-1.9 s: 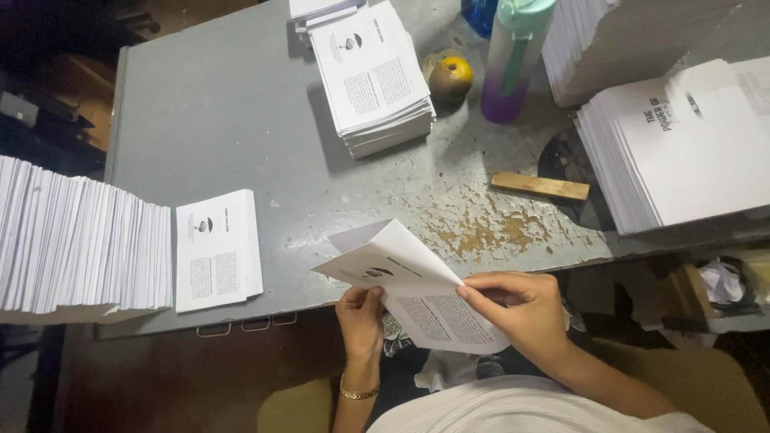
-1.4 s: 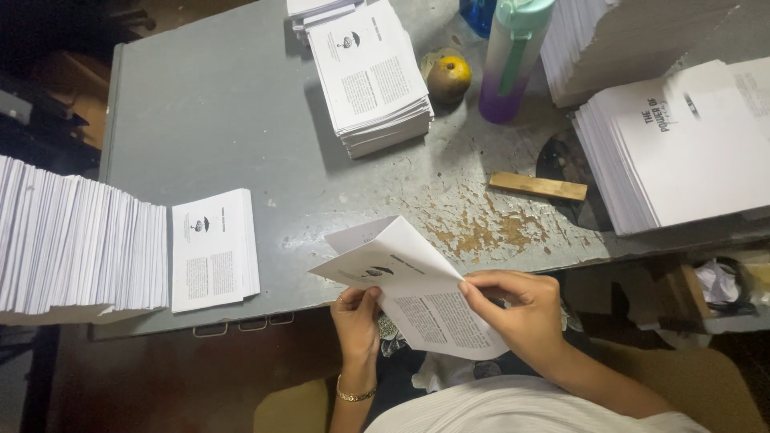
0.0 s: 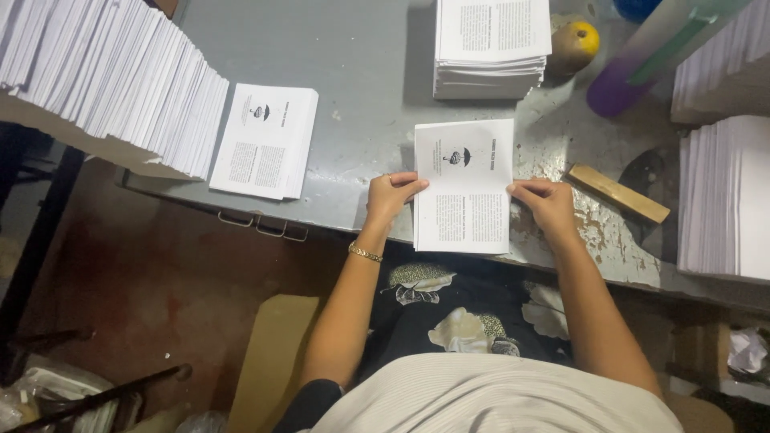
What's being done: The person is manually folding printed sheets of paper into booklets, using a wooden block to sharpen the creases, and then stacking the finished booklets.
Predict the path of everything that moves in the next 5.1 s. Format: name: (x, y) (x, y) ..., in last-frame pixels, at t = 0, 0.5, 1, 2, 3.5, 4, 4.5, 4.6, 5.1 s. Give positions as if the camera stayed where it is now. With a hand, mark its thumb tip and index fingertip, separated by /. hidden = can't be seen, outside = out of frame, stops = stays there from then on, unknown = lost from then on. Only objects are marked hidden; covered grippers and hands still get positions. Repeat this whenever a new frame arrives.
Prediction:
folded printed sheet: (463, 186) (466, 184) (465, 187) (465, 185) (467, 194) (448, 217) (498, 5) stops
wooden block: (618, 194) (618, 194) (618, 194) (615, 194) (545, 254) (621, 229) (622, 223) (624, 221) (621, 214)
left hand: (430, 184)/(417, 175) (431, 181)/(420, 154) (467, 200)/(455, 184) (486, 210)/(481, 199) (478, 209)/(483, 201) (424, 262)/(456, 230) (518, 64)/(519, 11) (533, 81)/(512, 18) (285, 175)/(264, 163)
right hand: (505, 193)/(509, 185) (511, 190)/(514, 186) (508, 192)/(514, 188) (587, 197)/(594, 189) (531, 256)/(506, 238) (589, 238)/(597, 204) (585, 228)/(596, 206) (585, 226)/(596, 205) (557, 226)/(578, 190)

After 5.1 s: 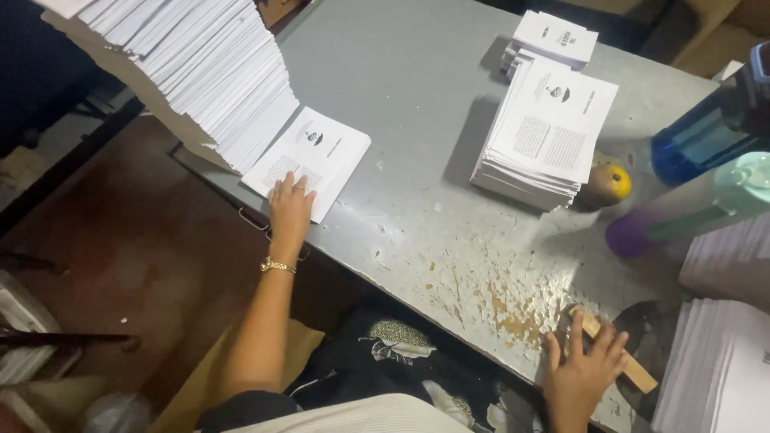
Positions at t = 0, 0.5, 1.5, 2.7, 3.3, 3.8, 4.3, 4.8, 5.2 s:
folded printed sheet: (308, 162) (300, 162) (433, 291) (474, 285) (458, 306) (460, 306) (469, 308) (478, 324) (464, 338)
left hand: (317, 195)/(303, 178) (288, 190)/(292, 167) (428, 258)/(418, 227) (487, 310)/(490, 285) (415, 308)/(411, 291) (435, 294)/(428, 289) (431, 304)/(426, 298) (426, 321)/(419, 303) (420, 326)/(414, 311)
right hand: (548, 337)/(578, 311) (545, 336)/(576, 312) (429, 352)/(456, 332) (486, 339)/(485, 316) (484, 348)/(492, 323) (480, 354)/(472, 328) (492, 340)/(510, 324) (507, 362)/(522, 350) (513, 381)/(520, 375)

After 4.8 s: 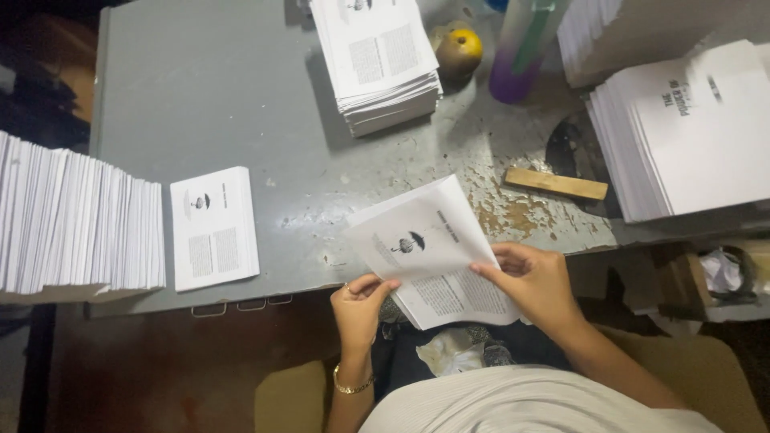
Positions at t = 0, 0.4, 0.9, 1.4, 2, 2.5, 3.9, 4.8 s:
folded printed sheet: (431, 255) (426, 276) (424, 286) (421, 288) (410, 220) (407, 209) (411, 206) (417, 209)
left hand: (399, 281)/(384, 271) (400, 286)/(387, 278) (398, 292)/(390, 284) (393, 296)/(385, 287) (376, 237)/(358, 229) (373, 220)/(361, 213) (423, 213)/(424, 205) (367, 221)/(357, 205)
right hand: (473, 266)/(480, 246) (482, 281)/(485, 272) (487, 295)/(486, 296) (495, 291)/(487, 279) (460, 211)/(458, 205) (448, 199)/(447, 194) (454, 192)/(455, 190) (457, 204)/(457, 194)

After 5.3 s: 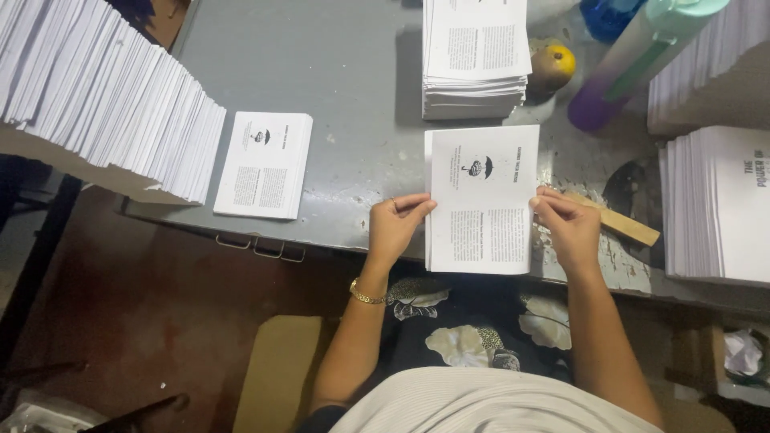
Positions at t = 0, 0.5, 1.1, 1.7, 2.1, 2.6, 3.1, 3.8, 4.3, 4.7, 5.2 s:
folded printed sheet: (481, 200) (477, 198) (468, 189) (466, 191) (465, 192) (467, 190) (465, 190) (467, 193) (465, 198) (443, 222) outside
wooden block: (609, 218) (609, 218) (609, 218) (609, 218) (609, 218) (609, 218) (547, 200) (550, 143) (544, 275) (604, 221) (614, 222)
left hand: (436, 202)/(428, 193) (432, 198)/(420, 183) (432, 192)/(433, 185) (450, 206)/(443, 190) (450, 205)/(443, 189) (452, 205)/(443, 189) (458, 217)/(442, 190) (458, 217)/(443, 191) (460, 222)/(446, 197) (420, 265)/(441, 240) (476, 63)/(482, 20)
right hand: (527, 201)/(534, 192) (521, 199)/(526, 193) (515, 194)/(517, 192) (515, 188)/(516, 183) (510, 185)/(510, 180) (519, 222)/(518, 222) (515, 213)/(505, 206) (518, 136)/(512, 142) (512, 264)/(512, 270) (562, 234)/(565, 207) (564, 234)/(575, 214)

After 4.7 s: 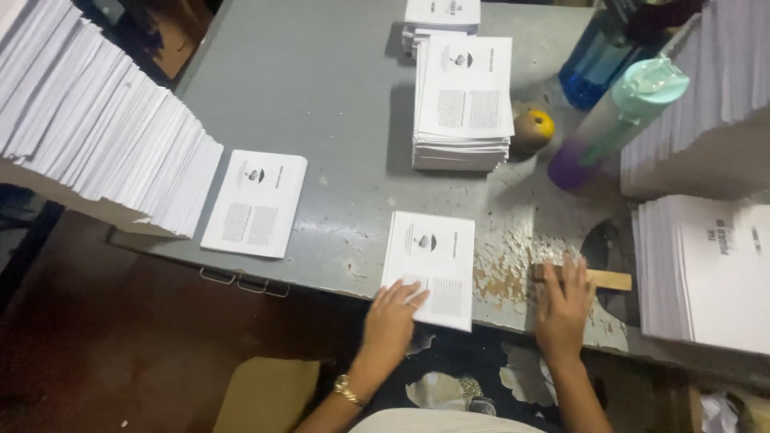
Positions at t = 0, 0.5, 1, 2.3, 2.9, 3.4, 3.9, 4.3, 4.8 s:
folded printed sheet: (428, 269) (472, 52) (463, 83) stops
folded printed sheet: (254, 203) (254, 203) (260, 199) (399, 259) (400, 271) (448, 252) (422, 255) (417, 265) (428, 277)
left hand: (403, 311)/(426, 287) (465, 123)/(470, 86) (280, 222)/(262, 215) (431, 303)/(424, 285) (369, 228)/(358, 220) (461, 273)/(456, 241) (467, 288)/(455, 245) (382, 297)/(373, 303) (391, 271)/(394, 276)
right hand: (543, 287)/(546, 262) (545, 287)/(555, 268) (544, 284)/(553, 264) (434, 325)/(430, 292) (421, 330)/(429, 294) (494, 295)/(515, 277) (482, 310)/(462, 267) (470, 297)/(456, 275) (467, 308)/(452, 288)

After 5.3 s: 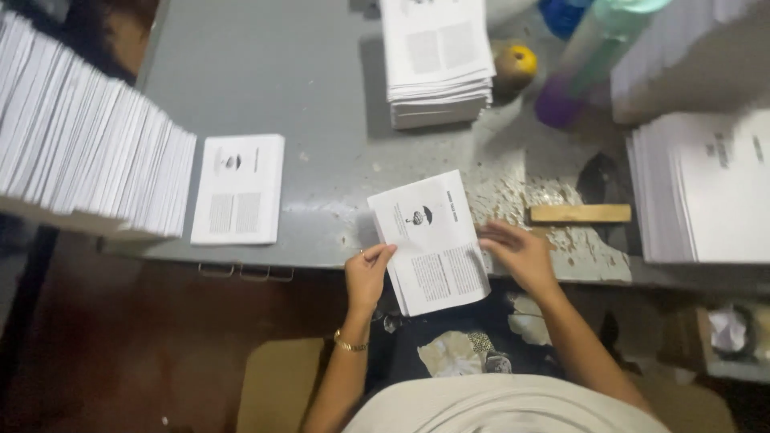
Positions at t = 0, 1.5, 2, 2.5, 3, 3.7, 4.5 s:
folded printed sheet: (430, 243) (431, 268) (431, 265) (436, 248) (432, 212) (431, 199) (431, 200)
left hand: (396, 246)/(388, 243) (386, 265)/(381, 260) (388, 261)/(383, 256) (393, 249)/(380, 244) (401, 213)/(385, 205) (402, 201)/(386, 189) (417, 208)/(410, 199)
right hand: (476, 247)/(486, 224) (494, 281)/(494, 270) (493, 275)/(493, 266) (492, 251)/(492, 243) (469, 216)/(473, 208) (472, 201)/(476, 197) (468, 198)/(475, 193)

